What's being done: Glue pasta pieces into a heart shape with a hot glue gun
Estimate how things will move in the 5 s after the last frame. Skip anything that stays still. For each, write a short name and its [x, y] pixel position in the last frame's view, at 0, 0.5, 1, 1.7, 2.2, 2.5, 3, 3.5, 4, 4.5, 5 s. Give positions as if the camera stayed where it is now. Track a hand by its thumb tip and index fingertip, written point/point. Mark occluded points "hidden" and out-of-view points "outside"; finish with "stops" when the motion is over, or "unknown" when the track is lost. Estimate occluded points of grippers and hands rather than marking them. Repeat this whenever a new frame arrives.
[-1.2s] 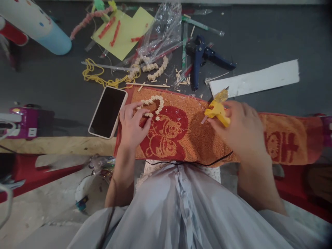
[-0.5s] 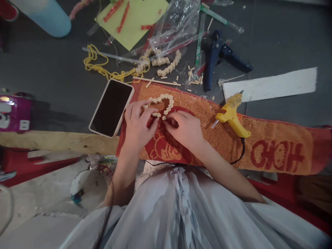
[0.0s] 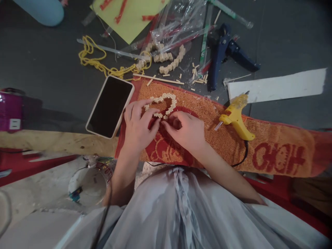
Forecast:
right hand: [164, 122]/[169, 121] [165, 120]/[170, 121] [165, 121]/[168, 121] [166, 120]/[167, 119] [168, 120]/[170, 118] [168, 118]/[164, 113] [167, 115]/[164, 116] [166, 115]/[164, 116] [167, 115]/[164, 116] [173, 114]/[169, 109] [173, 113]/[166, 109]

